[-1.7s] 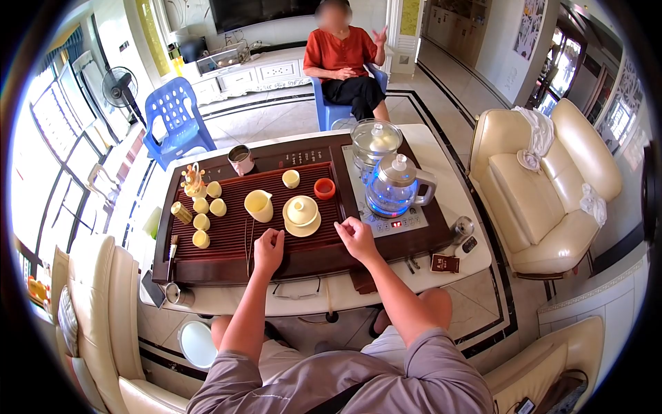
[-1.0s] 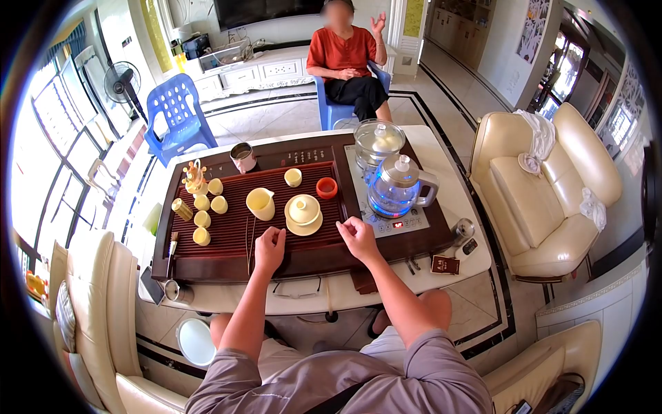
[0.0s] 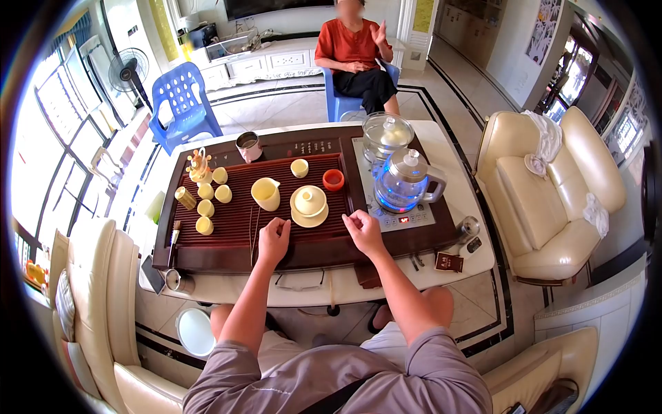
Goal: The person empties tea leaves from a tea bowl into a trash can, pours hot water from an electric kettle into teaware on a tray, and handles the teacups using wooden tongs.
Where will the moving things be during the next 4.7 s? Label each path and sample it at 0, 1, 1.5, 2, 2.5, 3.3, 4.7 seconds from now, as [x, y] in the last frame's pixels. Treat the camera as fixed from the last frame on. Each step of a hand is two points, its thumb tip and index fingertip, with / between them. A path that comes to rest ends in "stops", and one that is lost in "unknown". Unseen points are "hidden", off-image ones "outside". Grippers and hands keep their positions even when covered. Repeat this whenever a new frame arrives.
right hand: [344, 217]/[350, 224] [344, 216]/[350, 224] [344, 216]/[351, 225] [343, 216]/[351, 225] [344, 216]/[351, 225] [333, 168]/[355, 130] [340, 223]/[342, 222]

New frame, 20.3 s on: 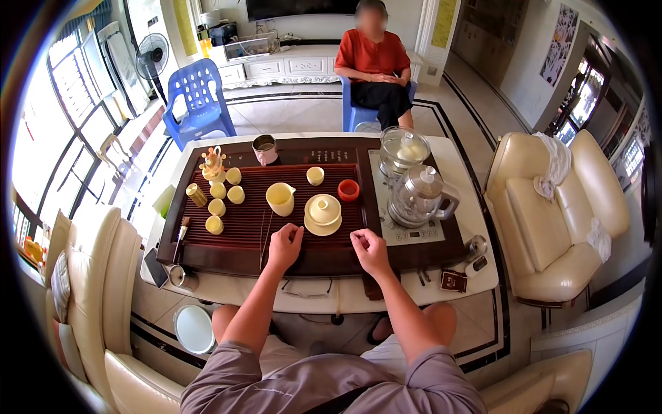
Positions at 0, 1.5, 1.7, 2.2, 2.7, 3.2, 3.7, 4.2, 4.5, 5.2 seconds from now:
right hand: [353, 236]/[354, 236] [353, 236]/[355, 236] [352, 236]/[354, 237] [352, 236]/[354, 236] [352, 236]/[354, 236] [352, 235]/[354, 236] [352, 236]/[354, 236] [353, 236]/[355, 236] [352, 236]/[354, 236] [441, 238]/[445, 231]

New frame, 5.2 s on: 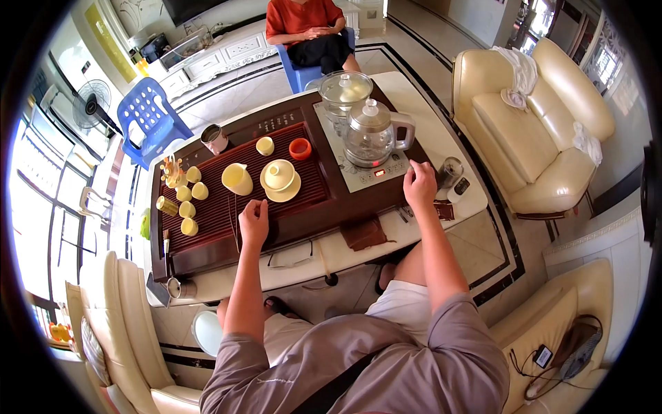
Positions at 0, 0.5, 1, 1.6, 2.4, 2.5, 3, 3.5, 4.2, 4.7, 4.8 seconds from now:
pale yellow tea bowl lid: [278, 173] [278, 173] [278, 173] [278, 173] [257, 179] [256, 185] [256, 200] stops
glass electric kettle: [371, 134] [371, 134] [371, 134] [371, 134] [371, 134] [371, 134] [371, 134] [364, 129] [333, 159] [325, 159] [324, 158]
left hand: [265, 201]/[263, 208] [266, 201]/[264, 208] [265, 201]/[263, 207] [273, 171]/[264, 163] [252, 184]/[251, 181] [251, 192]/[252, 188] [247, 207]/[252, 202] stops
right hand: [408, 169]/[410, 161] [407, 174]/[403, 165] [411, 171]/[410, 163] [412, 171]/[410, 166] [417, 138]/[422, 131] [416, 127]/[418, 122] [406, 106]/[402, 121] [406, 102]/[402, 114] [357, 110]/[368, 128] [339, 111]/[358, 128] [339, 110]/[359, 128]

